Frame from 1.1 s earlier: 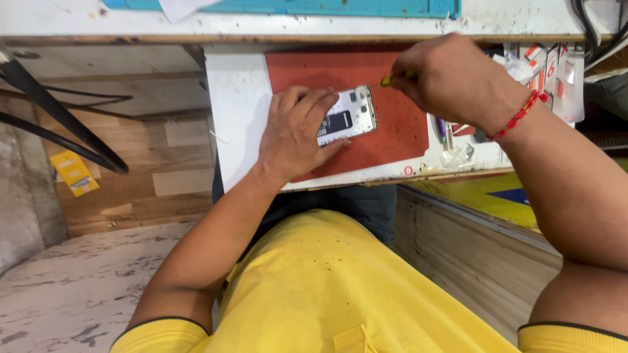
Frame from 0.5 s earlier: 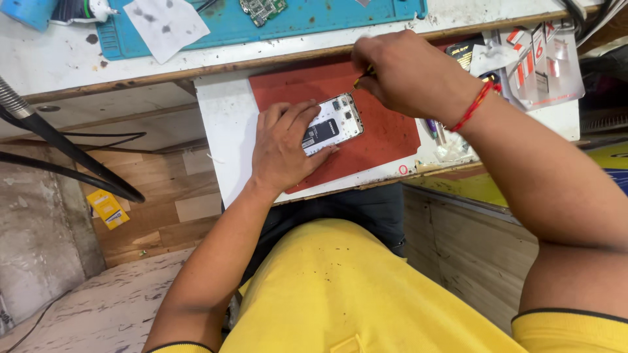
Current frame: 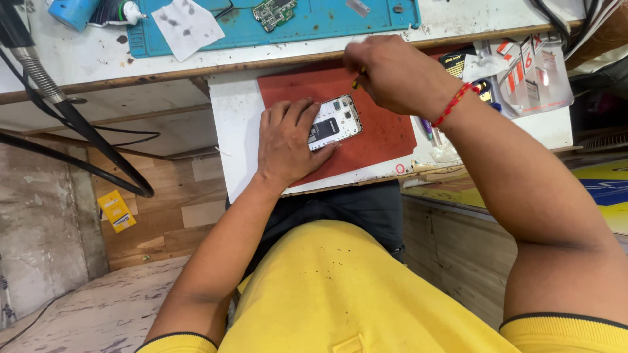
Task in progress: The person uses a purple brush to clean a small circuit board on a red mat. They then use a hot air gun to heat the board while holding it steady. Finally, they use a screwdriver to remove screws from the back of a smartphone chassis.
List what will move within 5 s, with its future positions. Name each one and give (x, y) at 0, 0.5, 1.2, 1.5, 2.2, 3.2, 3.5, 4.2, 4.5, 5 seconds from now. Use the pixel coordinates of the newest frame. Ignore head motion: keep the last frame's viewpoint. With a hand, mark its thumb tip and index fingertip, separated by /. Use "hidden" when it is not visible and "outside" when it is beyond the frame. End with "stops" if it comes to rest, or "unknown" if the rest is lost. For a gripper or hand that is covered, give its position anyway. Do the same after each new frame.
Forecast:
white smartphone chassis: (322, 126) (324, 124) (325, 126) (328, 137) (326, 135) (326, 135) (326, 135) (324, 131) stops
yellow and black screwdriver: (360, 77) (360, 75) (381, 85) (386, 97) (422, 119) (435, 114) (436, 112) (383, 90) (366, 95) (354, 94)
left hand: (333, 148)/(317, 106) (338, 147)/(318, 108) (340, 137)/(327, 104) (343, 106)/(340, 103) (342, 100)/(340, 96) unknown
right hand: (357, 72)/(356, 66) (356, 71)/(354, 64) (388, 83)/(387, 77) (394, 100)/(402, 94) (425, 126)/(438, 124) (438, 122)/(452, 122) (440, 120)/(451, 120) (387, 87)/(417, 78) (367, 94)/(391, 82) (355, 93)/(376, 82)

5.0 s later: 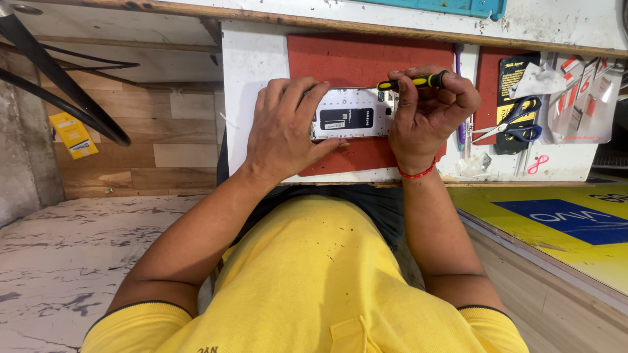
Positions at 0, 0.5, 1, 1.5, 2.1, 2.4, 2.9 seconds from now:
yellow and black screwdriver: (404, 83) (404, 86) (404, 86) (398, 87) (381, 88) (383, 81) (391, 69)
right hand: (404, 81)/(440, 77) (401, 84)/(438, 81) (400, 85)/(436, 83) (388, 85)/(424, 84) (377, 79)/(391, 76) (380, 87)/(383, 82) (379, 75)/(386, 66)

